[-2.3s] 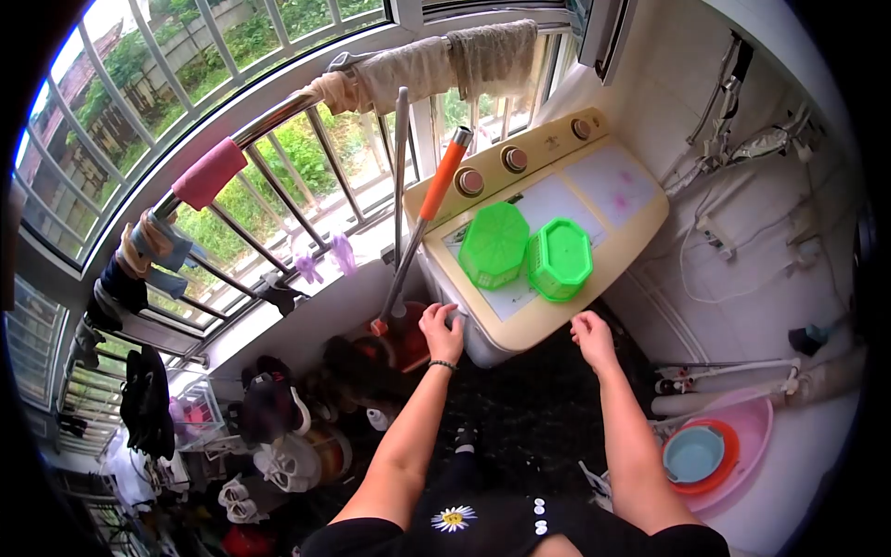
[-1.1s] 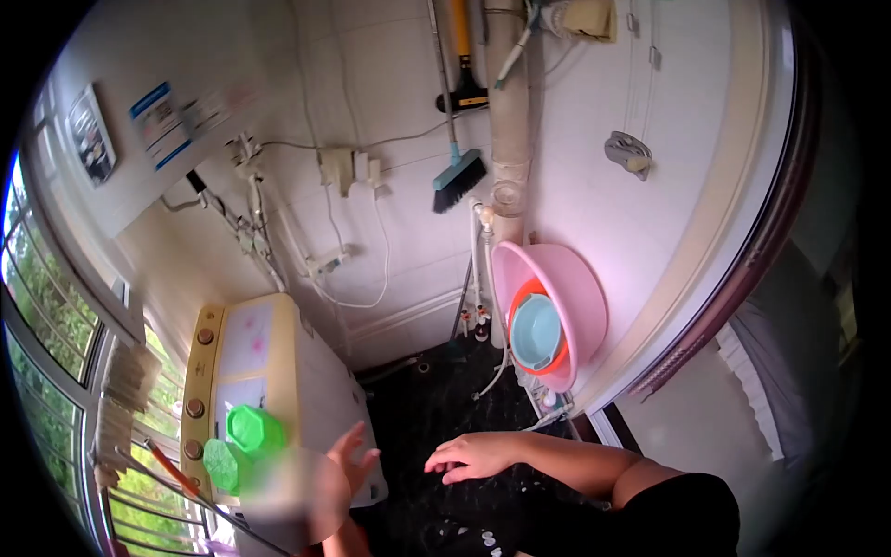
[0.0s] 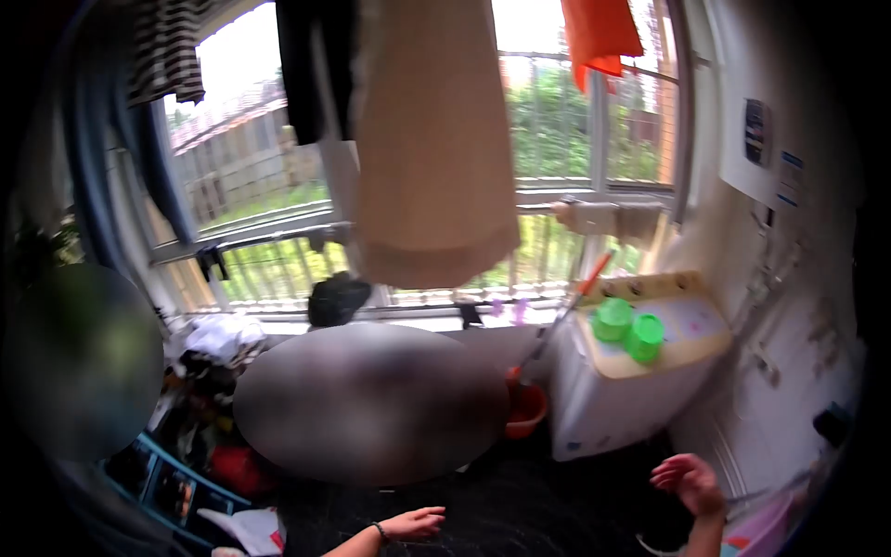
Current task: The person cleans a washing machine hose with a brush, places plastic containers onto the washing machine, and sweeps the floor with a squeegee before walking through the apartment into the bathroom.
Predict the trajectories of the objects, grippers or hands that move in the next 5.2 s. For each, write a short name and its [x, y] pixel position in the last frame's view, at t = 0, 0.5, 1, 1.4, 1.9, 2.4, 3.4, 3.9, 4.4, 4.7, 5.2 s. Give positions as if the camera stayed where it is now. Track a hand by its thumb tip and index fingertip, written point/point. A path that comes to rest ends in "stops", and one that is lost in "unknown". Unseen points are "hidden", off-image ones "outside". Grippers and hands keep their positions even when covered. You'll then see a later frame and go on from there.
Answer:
floor squeegee with metal handle and teal head: [730, 502] [730, 502] [730, 502] [730, 502] [730, 502] [730, 502] [730, 502] [730, 502] [730, 502] [740, 506] [736, 479]
left hand: [434, 521]/[442, 511] outside unknown
right hand: [684, 475]/[671, 463] [559, 540]/[553, 534] [559, 514]/[563, 509] outside/[501, 556] outside outside [571, 487]/[574, 487] [717, 527]/[717, 529] unknown

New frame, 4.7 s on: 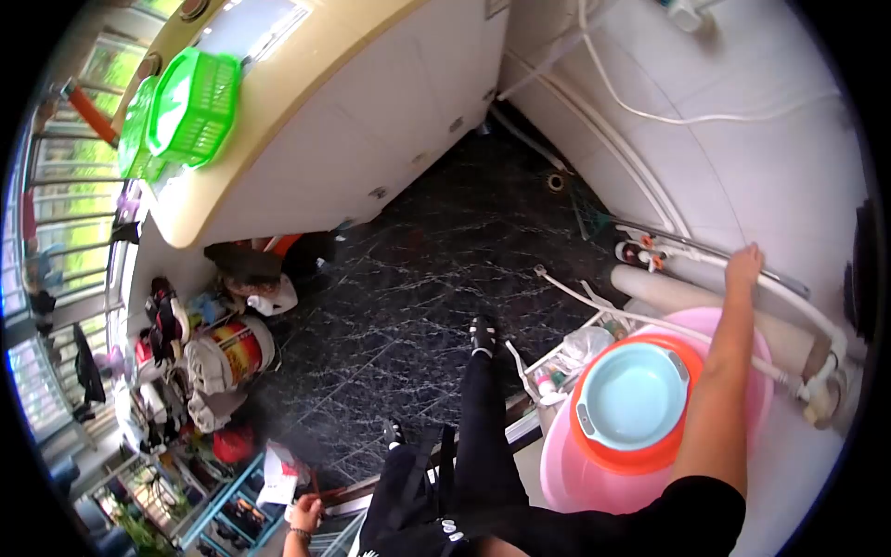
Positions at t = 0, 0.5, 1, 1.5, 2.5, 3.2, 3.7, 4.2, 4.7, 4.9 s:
floor squeegee with metal handle and teal head: [682, 244] [659, 219] [396, 373] [356, 444] [396, 476] [305, 425] [375, 403] [297, 377] [366, 377] [333, 350]
left hand: [318, 502]/[316, 498] [336, 495]/[335, 490] [313, 475]/[328, 466] [279, 473]/[276, 470] [289, 481]/[287, 481] [359, 525]/[368, 522] [359, 523]/[366, 522] [340, 518]/[346, 516] [354, 520]/[360, 518] [340, 513]/[345, 510]
right hand: [737, 258]/[739, 256] [703, 225]/[703, 222] [337, 481]/[334, 479] outside outside [289, 475]/[283, 465] [351, 491]/[344, 475] [284, 452]/[281, 439] [362, 487]/[353, 466] [335, 434]/[326, 419]

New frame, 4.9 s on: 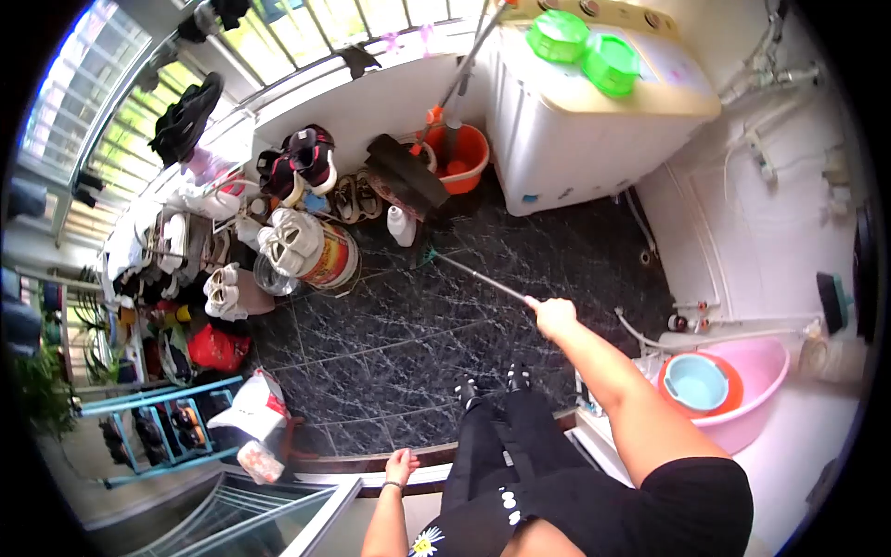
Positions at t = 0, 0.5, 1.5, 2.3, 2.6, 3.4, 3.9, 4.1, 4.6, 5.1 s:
floor squeegee with metal handle and teal head: [487, 280] [624, 326] [564, 369] [696, 304] [689, 322] [463, 464] [571, 386] [569, 401] [633, 310] [670, 280]
left hand: [407, 451]/[411, 451] [429, 479]/[430, 481] [415, 489]/[418, 487] [449, 438]/[446, 435] [436, 371]/[436, 370] [411, 279]/[409, 282] [424, 283]/[424, 284] [372, 280]/[368, 282] [505, 217]/[502, 223] [478, 236]/[476, 240]
right hand: [548, 313]/[534, 302] [688, 371]/[681, 354] [636, 415]/[620, 403] [740, 317]/[733, 317] [738, 363]/[739, 361] [425, 530]/[423, 534] [525, 450]/[545, 445] [540, 452]/[558, 442] [624, 350]/[635, 342] [673, 323]/[673, 310]

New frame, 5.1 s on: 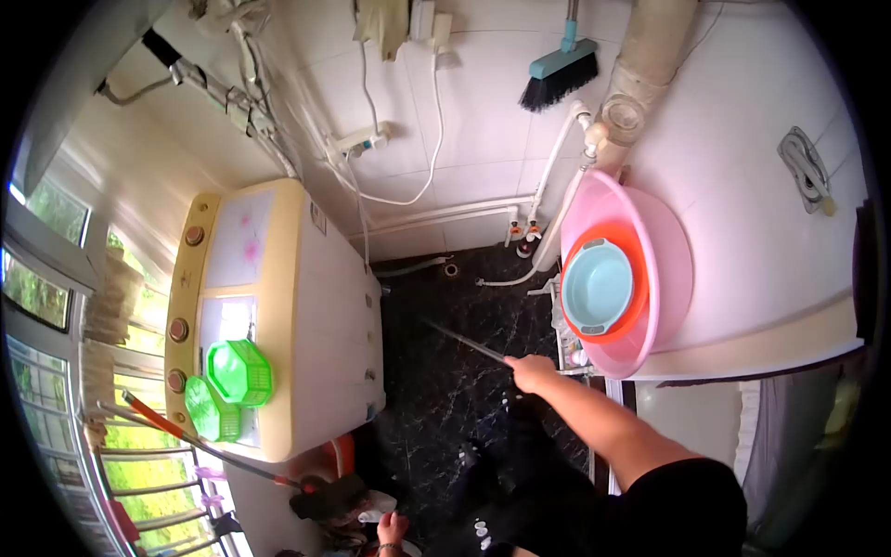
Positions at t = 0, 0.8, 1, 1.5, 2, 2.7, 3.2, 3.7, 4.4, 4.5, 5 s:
floor squeegee with metal handle and teal head: [476, 347] [537, 340] [518, 345] [469, 265] hidden hidden hidden [580, 290] [550, 190] [548, 185] [522, 297]
left hand: [398, 513]/[400, 512] [398, 509]/[400, 508] [408, 519]/[412, 517] [520, 554]/[523, 553] [588, 528]/[589, 524] [679, 488]/[677, 484] [632, 476]/[627, 475] [544, 372]/[532, 374] [544, 200]/[542, 189] [545, 198]/[542, 194] [507, 296]/[506, 298]
right hand: [523, 373]/[509, 360] [586, 363]/[576, 348] [578, 357]/[568, 350] [505, 196]/[498, 188] [490, 254]/[480, 252] [493, 530]/[483, 527] outside outside [645, 512]/[647, 504] [647, 506]/[649, 498] [646, 490]/[645, 484]

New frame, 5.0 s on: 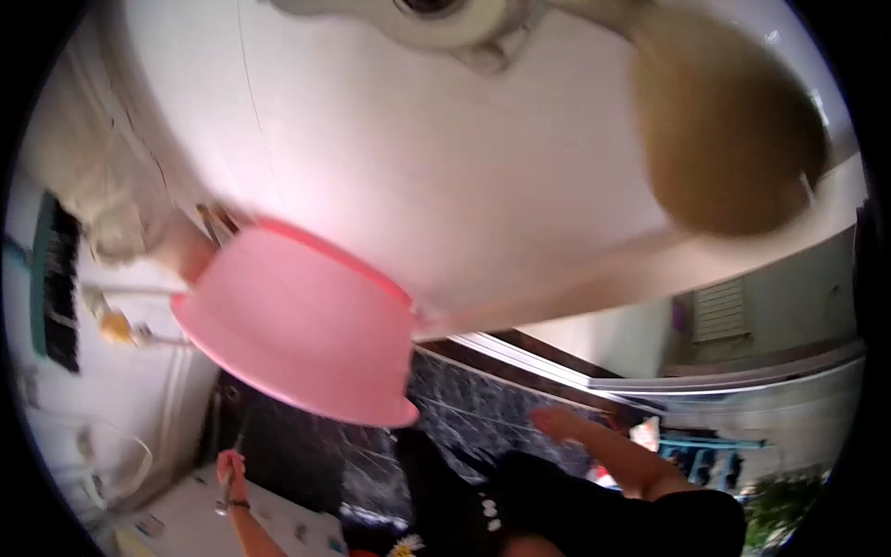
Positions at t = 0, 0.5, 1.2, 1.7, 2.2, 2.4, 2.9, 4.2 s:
floor squeegee with metal handle and teal head: [238, 443] [469, 482] [634, 385] [620, 325] [673, 331] [678, 326] [669, 330] [711, 306]
left hand: [232, 451]/[233, 454] [477, 487]/[479, 480] [572, 424]/[566, 411] [526, 376]/[515, 373] [589, 325]/[580, 324] [580, 300]/[574, 301] [592, 188]/[588, 188] [713, 245]/[711, 246]
right hand: [537, 430]/[531, 421] [566, 456]/[551, 457] [658, 428]/[653, 427] [643, 361]/[637, 353] [701, 353]/[694, 345] [709, 351]/[705, 346] [681, 362]/[677, 365] [711, 308]/[708, 313]

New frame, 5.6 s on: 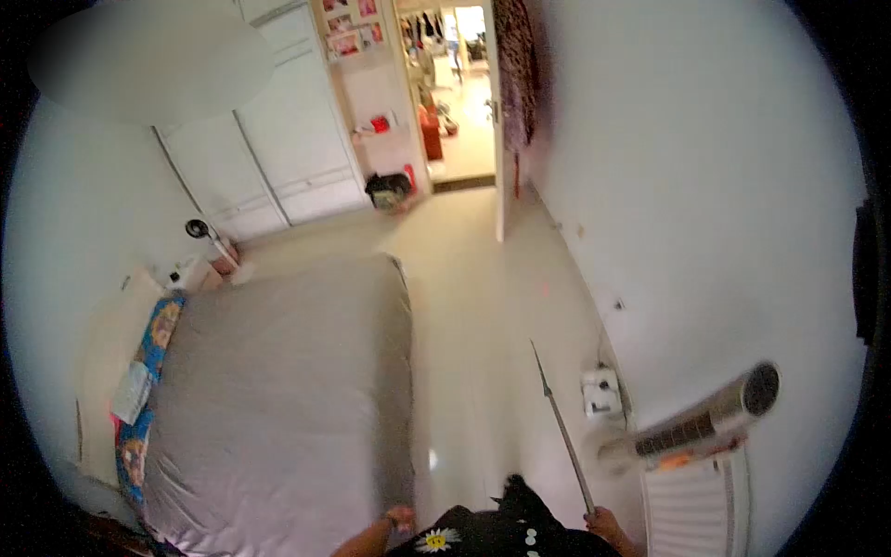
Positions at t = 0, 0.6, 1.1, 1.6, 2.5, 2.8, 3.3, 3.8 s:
floor squeegee with metal handle and teal head: [568, 446] [490, 248] [486, 193] [469, 129] [488, 95] [494, 88] [505, 79] [513, 79]
left hand: [418, 510]/[414, 512] [416, 376]/[413, 385] [415, 231]/[413, 239] [406, 196]/[404, 203] [447, 134]/[446, 137] [460, 112]/[461, 115] [468, 104]/[468, 107] [477, 91]/[476, 93]
right hand: [587, 515]/[588, 519] [509, 274]/[512, 280] [495, 207]/[494, 209] [466, 140]/[466, 140] [485, 100]/[485, 102] [494, 93]/[495, 95] [508, 82]/[508, 84] [516, 80]/[516, 82]

